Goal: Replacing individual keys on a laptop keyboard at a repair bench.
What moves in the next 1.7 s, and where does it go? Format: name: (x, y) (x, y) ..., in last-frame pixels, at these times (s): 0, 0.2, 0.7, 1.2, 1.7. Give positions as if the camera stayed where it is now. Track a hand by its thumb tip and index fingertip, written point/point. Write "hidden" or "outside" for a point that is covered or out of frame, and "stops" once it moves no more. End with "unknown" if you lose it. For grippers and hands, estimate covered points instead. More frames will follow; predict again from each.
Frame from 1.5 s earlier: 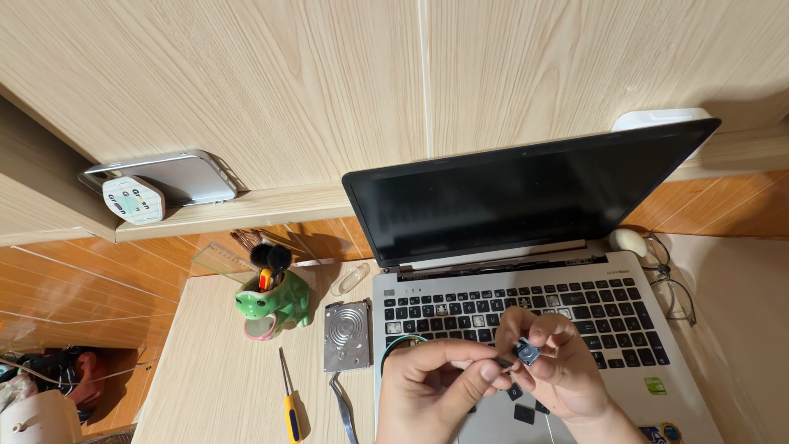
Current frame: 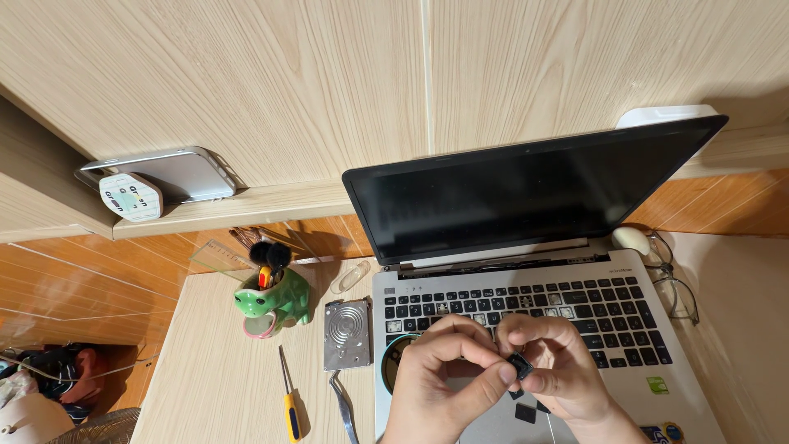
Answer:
black keycap: (519, 366) (529, 352) (524, 350) (528, 351) hidden
small black key hinge clip: hidden (510, 362) (514, 361) (515, 361) (505, 341)
left hand: (511, 375)/(503, 370) (504, 366)/(498, 361) (505, 363)/(506, 358) (505, 362)/(505, 360) (501, 351)/(499, 346)
right hand: (535, 383)/(516, 342) (541, 369)/(527, 334) (524, 366)/(537, 337) (534, 374)/(541, 343) (546, 307)/(534, 292)

